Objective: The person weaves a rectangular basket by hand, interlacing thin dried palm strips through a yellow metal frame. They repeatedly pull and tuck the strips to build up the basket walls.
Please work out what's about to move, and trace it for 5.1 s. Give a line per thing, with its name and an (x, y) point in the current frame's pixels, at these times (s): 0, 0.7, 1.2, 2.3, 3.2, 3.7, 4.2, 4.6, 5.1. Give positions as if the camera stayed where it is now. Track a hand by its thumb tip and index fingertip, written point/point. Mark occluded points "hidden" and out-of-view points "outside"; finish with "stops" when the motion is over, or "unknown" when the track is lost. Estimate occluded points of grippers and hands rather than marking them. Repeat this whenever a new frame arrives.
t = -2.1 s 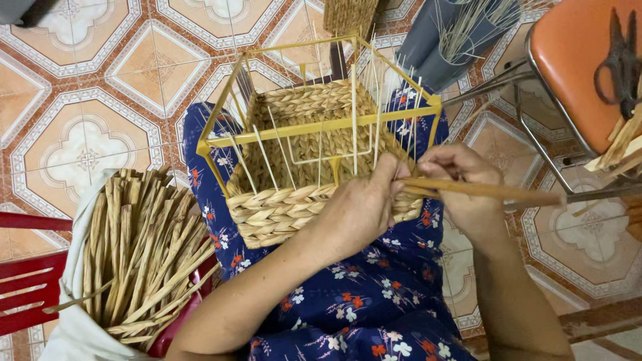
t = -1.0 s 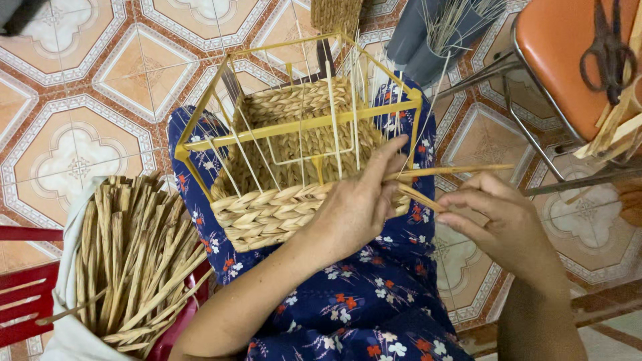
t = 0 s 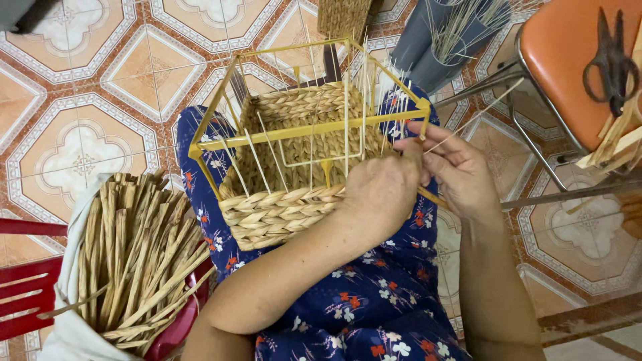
woven basket with yellow metal frame: (309, 155) (319, 155) (319, 155) (319, 155) (309, 155) (309, 157) (310, 154) (298, 154) (333, 147)
long dried palm strip: hidden hidden hidden (502, 227) (477, 286) (476, 281) (479, 268) (462, 155) (415, 232)
left hand: (402, 175)/(403, 158) (93, 211)/(85, 200) (165, 243)/(154, 244) (385, 245)/(388, 223) (409, 171)/(407, 171) (414, 168)/(412, 172) (421, 173)/(413, 179) (408, 151)/(398, 159) (241, 163)/(236, 180)
right hand: (426, 160)/(419, 135) (513, 167)/(518, 160) (495, 185)/(501, 175) (576, 227)/(565, 212) (436, 167)/(432, 158) (445, 176)/(441, 167) (441, 160)/(440, 151) (483, 151)/(482, 139) (494, 120)/(482, 99)

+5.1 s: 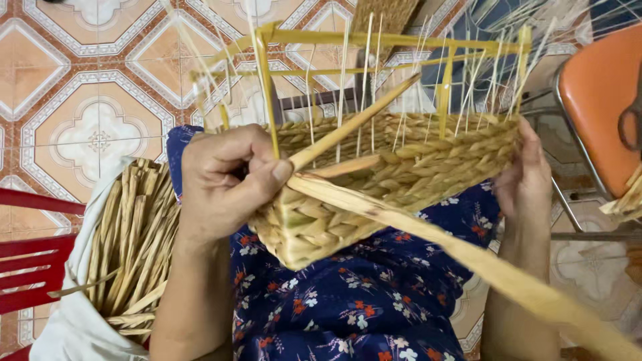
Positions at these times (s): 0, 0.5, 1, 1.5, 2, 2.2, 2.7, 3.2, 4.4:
woven basket with yellow metal frame: (361, 150) (363, 134) (341, 130) (340, 129) (342, 128) (335, 127) (334, 123) (332, 135) (333, 126)
long dried palm strip: (456, 248) (331, 228) (309, 230) (307, 242) (308, 248) (309, 240) (331, 221) (380, 188) (369, 179)
left hand: (286, 156)/(277, 172) (240, 147)/(237, 143) (230, 160)/(226, 139) (230, 154)/(230, 147) (242, 147)/(241, 144) (244, 146)/(247, 139) (237, 139)/(243, 142) (256, 154)/(247, 150) (258, 153)/(255, 150)
right hand: (524, 145)/(512, 122) (467, 165)/(486, 145) (434, 165)/(459, 141) (274, 153)/(262, 142) (248, 164)/(239, 151) (281, 155)/(280, 138) (256, 184)/(252, 152) (274, 152)/(260, 127) (270, 159)/(262, 134)

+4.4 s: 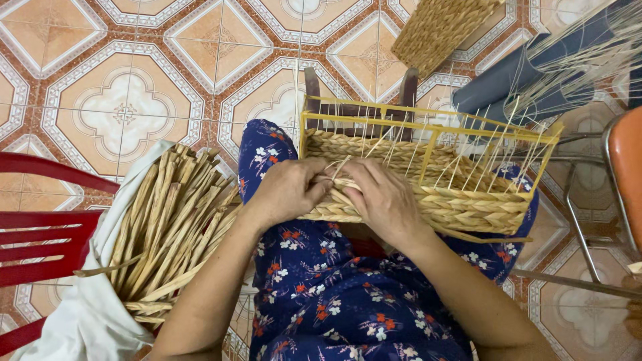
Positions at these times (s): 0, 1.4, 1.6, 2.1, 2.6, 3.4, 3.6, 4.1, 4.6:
long dried palm strip: (441, 231) (443, 245) (353, 201) (355, 201) (400, 243) stops
long dried palm strip: hidden hidden hidden hidden (162, 218) (185, 198) (291, 219) hidden hidden
left hand: (331, 183)/(326, 179) (339, 176)/(339, 172) (344, 172)/(342, 167) (342, 169)/(340, 164) (197, 229)/(193, 229) (185, 221)/(182, 218) (288, 225)/(290, 216) (362, 244)/(366, 229) (327, 178)/(325, 168)
right hand: (344, 193)/(343, 168) (352, 174)/(352, 167) (348, 184)/(350, 176) (363, 187)/(369, 185) (410, 191)/(405, 182) (391, 200)/(383, 192) (380, 216)/(377, 183) unknown

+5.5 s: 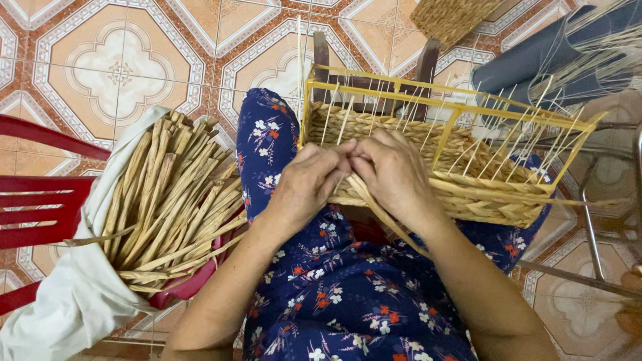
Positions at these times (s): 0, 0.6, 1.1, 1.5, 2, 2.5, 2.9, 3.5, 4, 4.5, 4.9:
long dried palm strip: (391, 223) (514, 185) (483, 196) (495, 186) (504, 187) (489, 181) (497, 180) (483, 199) (408, 234) (417, 240) (393, 201)
long dried palm strip: (502, 194) (515, 198) (474, 240) (405, 234) (409, 229) (477, 221) (505, 164) (531, 205) (526, 204) (423, 180) (467, 204)
left hand: (346, 172)/(340, 168) (357, 161)/(365, 156) (357, 159)/(359, 155) (367, 157)/(365, 156) (347, 130)/(349, 121) (360, 177)/(368, 168) (369, 161)/(360, 156) (373, 174)/(368, 166) (377, 160)/(374, 159) (384, 153)/(385, 150) (381, 163)/(382, 154)
right hand: (350, 159)/(355, 153) (393, 171)/(390, 160) (376, 139)/(376, 135) (396, 179)/(398, 156) (415, 187)/(426, 166) (379, 187)/(379, 171) (396, 178)/(395, 162) (383, 165)/(382, 153) (420, 177)/(411, 161) (425, 185)/(434, 183) (396, 217)/(402, 201)

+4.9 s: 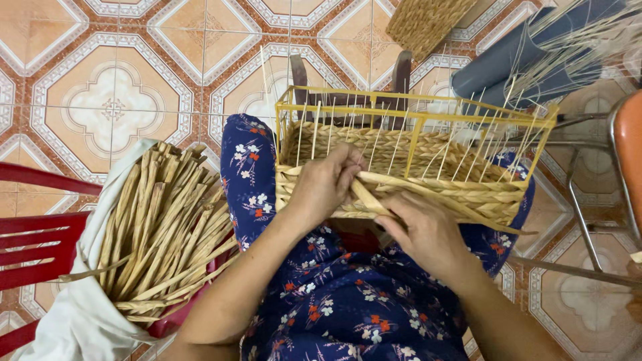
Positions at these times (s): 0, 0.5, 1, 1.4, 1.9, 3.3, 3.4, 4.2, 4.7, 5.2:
long dried palm strip: (376, 206) (495, 101) (488, 185) (421, 193) (460, 197) (429, 237) (434, 235) (565, 185) (432, 75) (387, 112)
long dried palm strip: (441, 201) (464, 220) (381, 200) (423, 231) (398, 208) (418, 178) (423, 180) (452, 211) (473, 232) (429, 209)
left hand: (358, 169)/(359, 161) (363, 169)/(354, 166) (368, 171)/(367, 168) (374, 165)/(378, 164) (373, 167)/(373, 159) (385, 166)/(390, 164) (386, 169)/(395, 165) (397, 183)/(395, 167) (391, 175)/(380, 174) (394, 166)/(395, 164)
right hand: (377, 219)/(381, 204) (382, 178)/(383, 168) (387, 188)/(388, 176) (409, 196)/(425, 192) (395, 215)/(400, 205) (425, 181)/(431, 161) (430, 184)/(438, 169) (438, 190)/(446, 183) (411, 164)/(403, 150) (416, 149)/(410, 139)

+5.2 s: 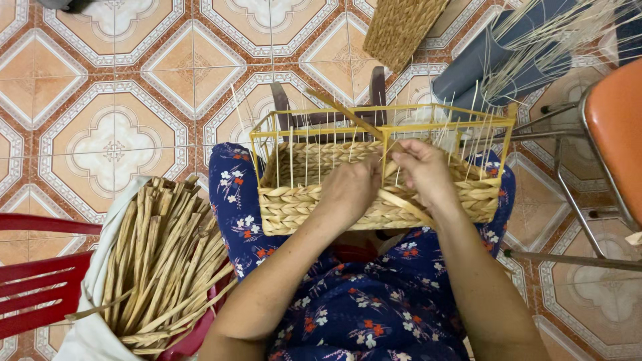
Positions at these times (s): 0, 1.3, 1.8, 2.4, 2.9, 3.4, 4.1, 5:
woven basket with yellow metal frame: (379, 172) (374, 171) (382, 166) (380, 162) (371, 154) (364, 150) (368, 154) (367, 158)
long dried palm strip: (361, 122) (480, 186) (462, 186) (464, 188) (464, 188) (424, 167) (394, 180) (485, 176)
long dried palm strip: (413, 211) (420, 217) (420, 217) (420, 217) (420, 217) (455, 190) (506, 150) hidden
left hand: (374, 172)/(375, 171) (252, 189)/(248, 169) (264, 168)/(264, 153) (265, 161)/(267, 149) (260, 156)/(250, 136) (376, 170)/(384, 158) (385, 157)/(382, 158) (397, 178)/(395, 175)
right hand: (396, 155)/(389, 145) (476, 190)/(478, 180) (486, 190)/(482, 182) (480, 200)/(476, 196) (471, 211)/(472, 207) (432, 174)/(430, 165) (399, 171)/(395, 166) (434, 180)/(420, 167)

